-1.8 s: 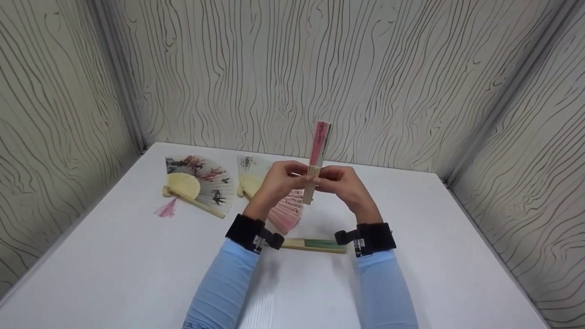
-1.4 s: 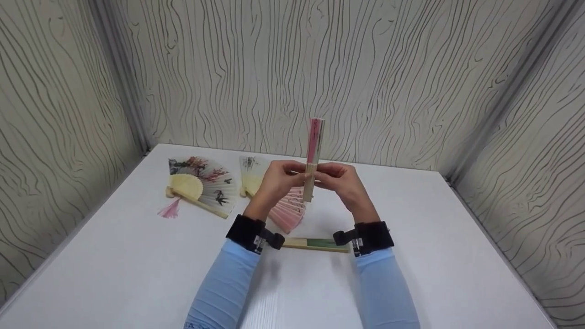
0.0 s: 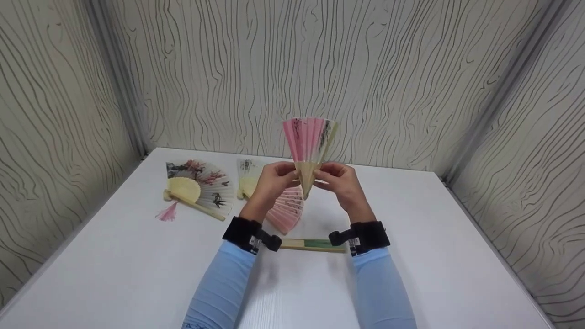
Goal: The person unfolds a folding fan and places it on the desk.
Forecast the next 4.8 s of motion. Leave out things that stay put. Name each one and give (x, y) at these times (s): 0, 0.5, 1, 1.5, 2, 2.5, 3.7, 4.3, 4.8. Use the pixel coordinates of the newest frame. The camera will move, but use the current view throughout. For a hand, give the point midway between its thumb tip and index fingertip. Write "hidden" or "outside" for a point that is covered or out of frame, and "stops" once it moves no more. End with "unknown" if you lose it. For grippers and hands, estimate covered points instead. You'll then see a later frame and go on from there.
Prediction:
pink and white folding fan with blossom print: (308, 152) (309, 147) (308, 143) (306, 142) (303, 136) (301, 133) (332, 149) (340, 185) (344, 191)
left hand: (308, 176) (304, 175) (301, 172) (297, 172) (289, 168) (287, 170) (306, 155) (314, 185) (320, 193)
right hand: (321, 177) (326, 175) (329, 172) (330, 172) (333, 171) (335, 171) (366, 205) (374, 235) (373, 240)

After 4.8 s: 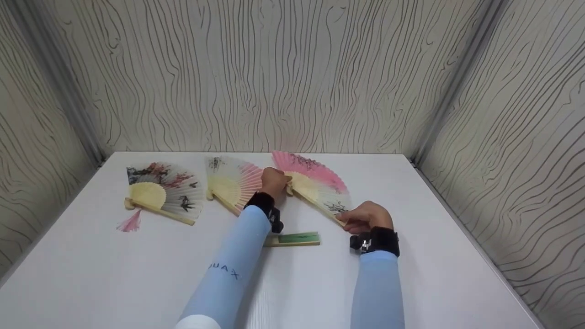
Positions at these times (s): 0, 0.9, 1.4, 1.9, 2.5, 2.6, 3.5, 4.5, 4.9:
pink and white folding fan with blossom print: (315, 183) (314, 186) (312, 189) (279, 197) stops
green folding fan: (285, 239) (285, 239) (285, 239) (285, 239) (285, 239) (285, 239) (279, 241) (277, 217) (285, 188)
left hand: (293, 186) (297, 191) (296, 177) (274, 166) (258, 221) (262, 230) (257, 245) (273, 234) (282, 212)
right hand: (347, 228) (344, 232) (351, 216) (336, 174) (313, 227) (310, 233) (306, 247) (304, 220) (306, 169)

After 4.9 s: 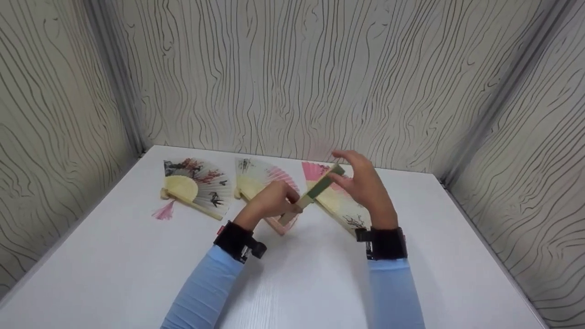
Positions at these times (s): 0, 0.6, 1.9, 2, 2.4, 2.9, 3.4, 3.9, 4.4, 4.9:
green folding fan: (313, 194) (304, 162) (306, 156) (306, 157) (308, 158) (308, 156) (309, 152) (309, 148) (308, 145) (307, 140)
left hand: (308, 218) (315, 189) (313, 180) (313, 180) (312, 181) (309, 180) (307, 178) (303, 176) (301, 173) (299, 171)
right hand: (336, 177) (307, 185) (311, 177) (310, 177) (313, 178) (316, 179) (319, 178) (323, 174) (326, 174) (330, 170)

